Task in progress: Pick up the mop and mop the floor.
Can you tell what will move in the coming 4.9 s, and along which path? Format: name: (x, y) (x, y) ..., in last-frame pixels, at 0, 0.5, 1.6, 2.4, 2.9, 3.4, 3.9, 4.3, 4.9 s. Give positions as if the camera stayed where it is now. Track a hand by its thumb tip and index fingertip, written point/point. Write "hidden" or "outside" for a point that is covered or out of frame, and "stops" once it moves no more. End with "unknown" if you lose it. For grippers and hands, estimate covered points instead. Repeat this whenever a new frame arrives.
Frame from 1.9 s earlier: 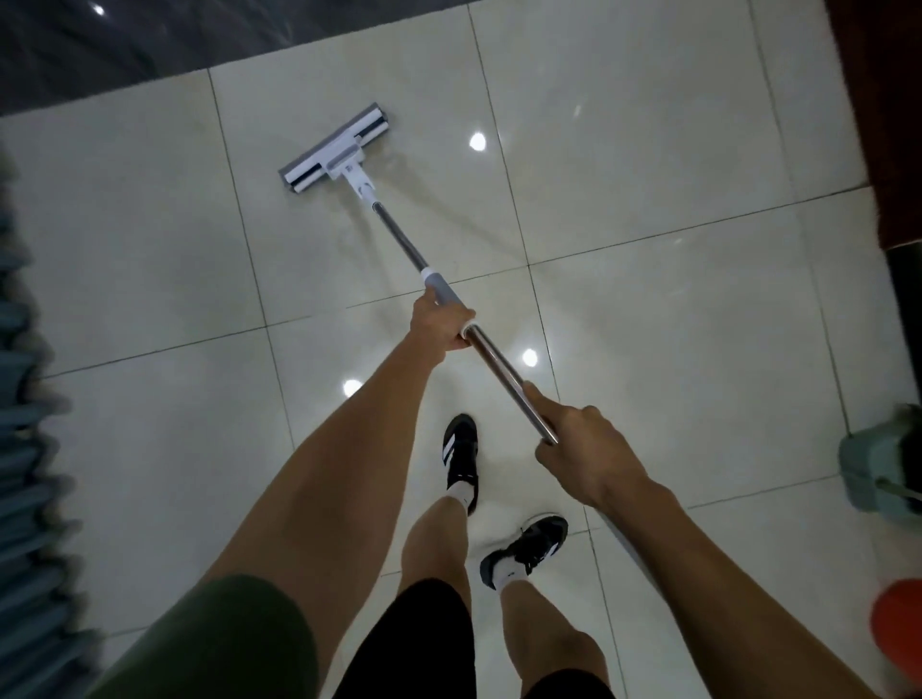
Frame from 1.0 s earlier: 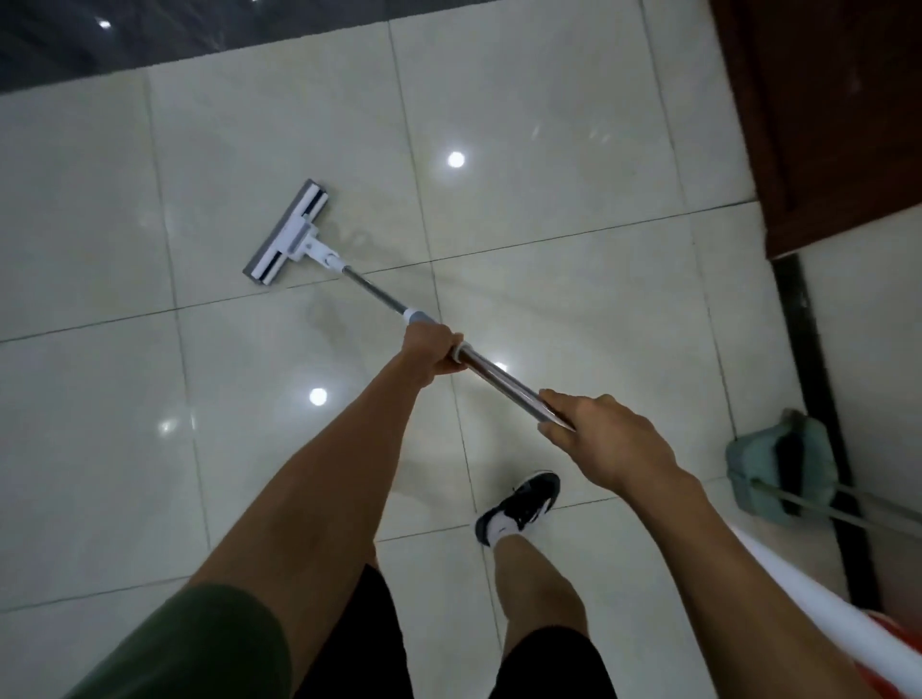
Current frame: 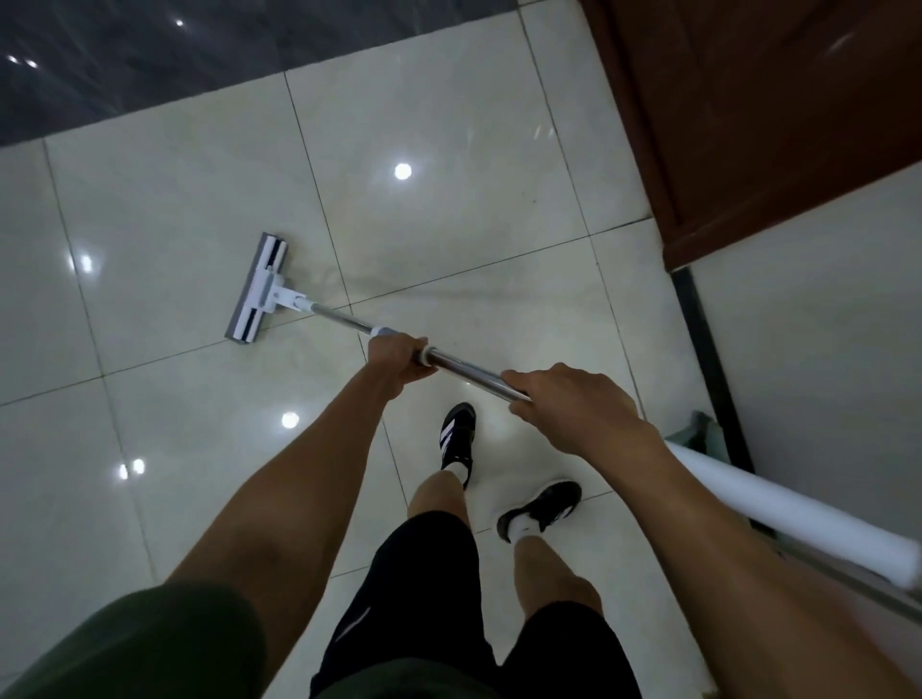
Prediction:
white mop with metal pole: (385, 334) (559, 392) (630, 394) (412, 102) (423, 162) (501, 380) (511, 507) (505, 561) (620, 693)
left hand: (428, 344)/(424, 345) (593, 394)/(590, 395) (642, 402)/(627, 394) (436, 151)/(428, 146) (442, 203)/(441, 196) (518, 409)/(507, 396) (528, 525)/(515, 516) (523, 567)/(517, 567) (634, 690)/(616, 665)
right hand: (516, 395)/(514, 385) (751, 499)/(733, 481) (820, 553)/(800, 525) (489, 194)/(489, 173) (488, 262)/(493, 237) (581, 528)/(578, 485) (589, 692)/(588, 632) outside/(580, 694) outside

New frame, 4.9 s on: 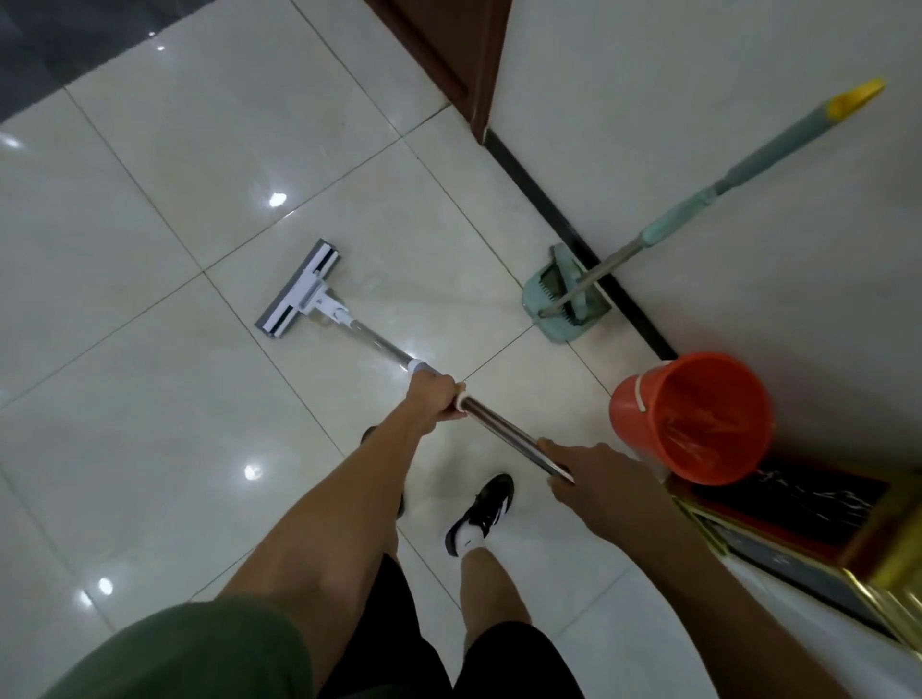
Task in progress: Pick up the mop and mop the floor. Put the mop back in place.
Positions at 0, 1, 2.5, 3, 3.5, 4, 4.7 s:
white mop with metal pole: (422, 370) (483, 366) (458, 294) (423, 222) (552, 57) outside outside
left hand: (462, 389)/(449, 384) (484, 382)/(475, 352) (462, 310)/(464, 300) (445, 253)/(446, 241) (551, 139)/(546, 119) outside outside
right hand: (547, 468)/(535, 434) (601, 413)/(610, 404) (617, 283)/(639, 284) (565, 93)/(610, 82) outside outside outside

